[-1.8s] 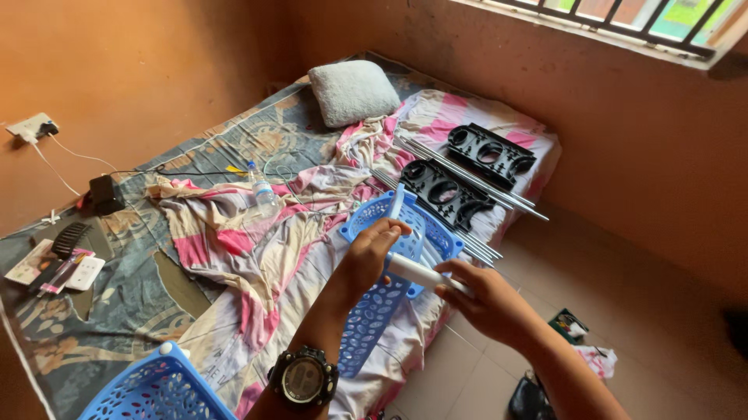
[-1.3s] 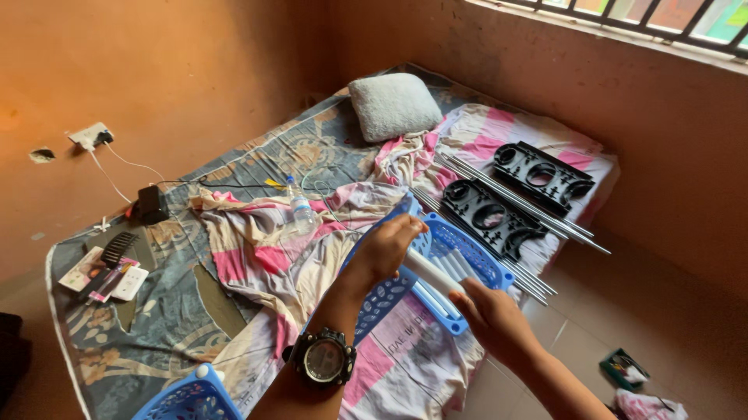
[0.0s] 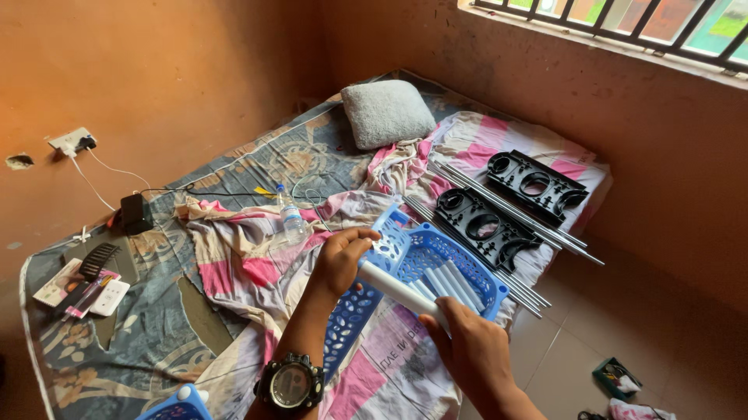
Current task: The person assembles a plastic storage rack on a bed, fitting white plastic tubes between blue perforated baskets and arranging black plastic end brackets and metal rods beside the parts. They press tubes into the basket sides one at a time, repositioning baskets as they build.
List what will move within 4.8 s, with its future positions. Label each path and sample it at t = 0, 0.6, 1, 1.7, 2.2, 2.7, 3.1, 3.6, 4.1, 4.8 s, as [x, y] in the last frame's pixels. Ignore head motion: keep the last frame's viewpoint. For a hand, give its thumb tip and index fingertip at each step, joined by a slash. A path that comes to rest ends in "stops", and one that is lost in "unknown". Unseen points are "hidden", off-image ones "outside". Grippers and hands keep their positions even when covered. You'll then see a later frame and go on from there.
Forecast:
blue perforated basket: [354, 297] [380, 324] [385, 329] [367, 298] [346, 321] [353, 312] [354, 304] [352, 314] [349, 313] [372, 323]
white plastic tube: [403, 293] [411, 350] [413, 356] [387, 339] [391, 380] [398, 358] [395, 358] [392, 375] [393, 372] outside
white plastic tube: hidden hidden hidden hidden [468, 287] [468, 287] [462, 280] [456, 277] [418, 265] [439, 303]
left hand: [367, 240]/[381, 238] [378, 290]/[388, 277] [382, 299]/[393, 290] [347, 290]/[348, 260] [328, 286]/[321, 274] [326, 282]/[317, 274] [322, 281]/[312, 272] [313, 296]/[301, 287] [335, 282]/[322, 270] [380, 301]/[383, 274]
right hand: [425, 321]/[442, 310] [441, 362]/[441, 380] [438, 386]/[454, 409] [411, 364]/[412, 373] [423, 386]/[414, 365] [492, 290]/[490, 294] [463, 291]/[464, 283] [461, 288]/[461, 279] [439, 270]/[434, 255] [460, 328]/[465, 310]

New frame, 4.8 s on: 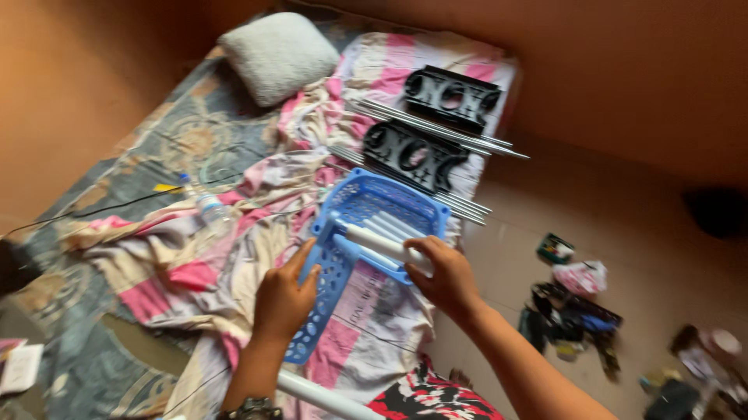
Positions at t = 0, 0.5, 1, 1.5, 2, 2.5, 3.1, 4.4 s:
blue perforated basket: [318, 292] [356, 318] [401, 345] [454, 359] [487, 339] [450, 309] [416, 255] [361, 202]
white plastic tube: [327, 399] outside outside outside outside outside [424, 407] [390, 334]
white plastic tube: [383, 245] [386, 297] [404, 402] outside [446, 417] [444, 378] [421, 320] [384, 271]
left hand: [319, 267]/[313, 238] [347, 316]/[334, 282] [365, 356]/[347, 369] [405, 401]/[399, 398] [439, 406]/[422, 405] [418, 351]/[406, 372] [390, 281]/[378, 298] [353, 232]/[334, 240]
right hand: [406, 266]/[407, 246] [426, 334]/[421, 314] outside outside outside [541, 412]/outside [498, 355]/[499, 353] [435, 266]/[441, 291]

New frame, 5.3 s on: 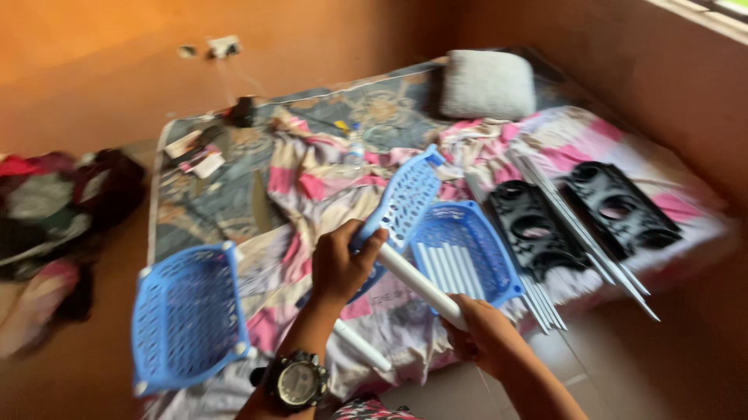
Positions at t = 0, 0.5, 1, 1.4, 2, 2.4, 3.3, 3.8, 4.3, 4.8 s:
blue perforated basket: [397, 216] [275, 252] [230, 209] [233, 194] [200, 160] [269, 209] [331, 243] [336, 234] [358, 227] [364, 228]
white plastic tube: [362, 345] [311, 390] [263, 343] [255, 322] [208, 274] [249, 307] [311, 320] [321, 301] [348, 295] [359, 298]
white plastic tube: [421, 285] [316, 281] [281, 264] [283, 241] [302, 221] [310, 199] [371, 246] [358, 218] [372, 222] [384, 242]
left hand: [385, 230]/[370, 241] [236, 251]/[251, 268] [191, 241]/[208, 249] [200, 214]/[217, 222] [194, 182]/[200, 192] [272, 159]/[271, 187] [338, 209]/[333, 228] [330, 180]/[322, 198] [345, 185]/[339, 205] [352, 201]/[347, 216]
right hand: [453, 290]/[450, 320] [368, 272]/[365, 276] [319, 256]/[322, 260] [324, 232]/[322, 235] [331, 213]/[330, 229] [336, 207]/[341, 212] [441, 304]/[430, 308] [493, 306]/[487, 308] [465, 272]/[472, 265] [464, 288]/[468, 284]

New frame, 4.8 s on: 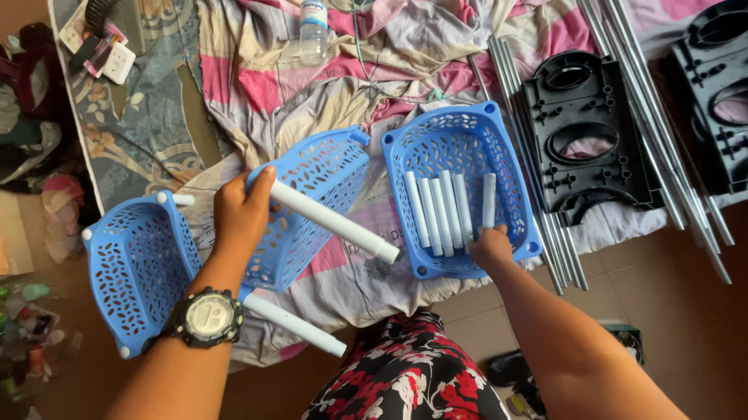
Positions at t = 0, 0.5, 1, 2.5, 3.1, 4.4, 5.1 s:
blue perforated basket: [302, 204] [299, 225] [338, 195] [282, 230] [292, 221] [304, 222] [284, 225]
white plastic tube: [294, 324] [275, 345] [288, 287] [316, 252] [326, 243] hidden hidden
white plastic tube: [334, 222] [325, 268] [268, 315] [292, 330] [305, 324] [302, 327] [288, 329]
white plastic tube: [489, 204] [502, 217] [537, 138] [340, 248] [323, 235] [345, 246] [320, 245]
left hand: [272, 169]/[275, 185] [266, 214]/[268, 223] [226, 251]/[247, 232] [283, 175]/[290, 147] [289, 178]/[299, 152] [304, 192]/[315, 164] [274, 196]/[285, 168]
right hand: [466, 238]/[475, 229] [478, 241]/[479, 226] [478, 156]/[484, 124] [314, 282]/[336, 260] [309, 268]/[323, 248] [347, 262]/[346, 275] [317, 264]/[329, 284]

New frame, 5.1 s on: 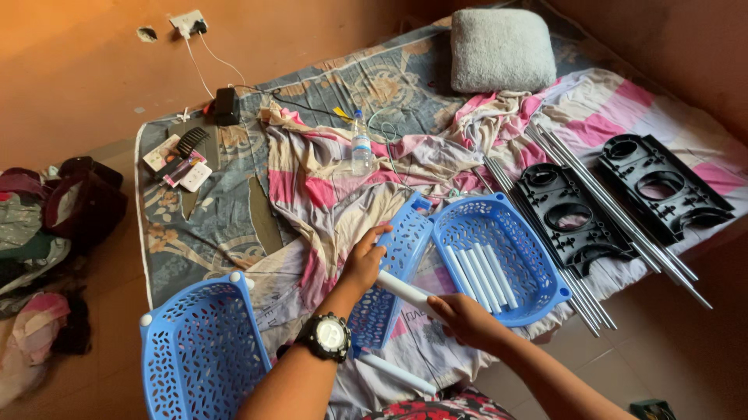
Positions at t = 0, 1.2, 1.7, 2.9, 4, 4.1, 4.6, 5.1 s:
blue perforated basket: [389, 274] [386, 297] [441, 333] [449, 308] [402, 263] [396, 255] [352, 275] [376, 274]
white plastic tube: hidden [435, 327] [486, 386] [491, 365] [454, 289] [456, 276] [419, 212] [432, 234]
white plastic tube: [399, 373] [390, 404] outside outside [383, 364] [388, 353] [411, 307] [425, 319]
white plastic tube: [411, 295] [392, 352] [451, 392] [463, 375] [393, 339] [384, 337] [368, 363] [401, 341]
left hand: [384, 249]/[392, 229] [363, 295]/[374, 271] [409, 284]/[439, 281] [425, 281]/[422, 276] [372, 268]/[368, 252] [356, 269]/[354, 246] [339, 237]/[340, 235] [367, 231]/[362, 234]
right hand: [429, 298]/[433, 322] [411, 369]/[421, 358] [485, 418]/outside [495, 419]/[518, 418] [425, 371]/[409, 378] [412, 368]/[407, 378] [397, 390]/[396, 372] [433, 352]/[432, 335]

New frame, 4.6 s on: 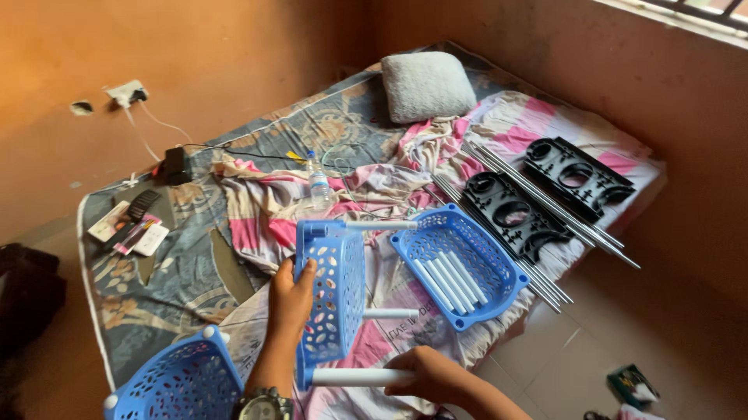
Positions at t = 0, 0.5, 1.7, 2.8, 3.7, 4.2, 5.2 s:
blue perforated basket: [331, 294] [352, 295] [347, 297] [345, 291] [344, 318] [345, 324] [331, 322]
white plastic tube: [381, 225] [397, 247] [395, 242] [400, 250] [403, 314] [402, 314] hidden
white plastic tube: [390, 313] [405, 327] [414, 307] [404, 333] [341, 379] [348, 384] [353, 389]
white plastic tube: [360, 377] [387, 350] [379, 374] [348, 354] hidden hidden [312, 418]
white plastic tube: [467, 278] [467, 278] [465, 273] [445, 253] [408, 288] [396, 289] [381, 293]
left hand: [313, 260]/[313, 259] [337, 255]/[332, 259] [308, 279]/[304, 279] [326, 252]/[322, 252] [351, 282]/[347, 276] [353, 289]/[350, 286] [334, 290]/[333, 285]
right hand: [392, 395]/[389, 380] [418, 353]/[415, 338] [460, 302]/[460, 293] [455, 270]/[459, 254] [424, 310]/[421, 289] [410, 305]/[415, 305] [400, 298]/[393, 321]

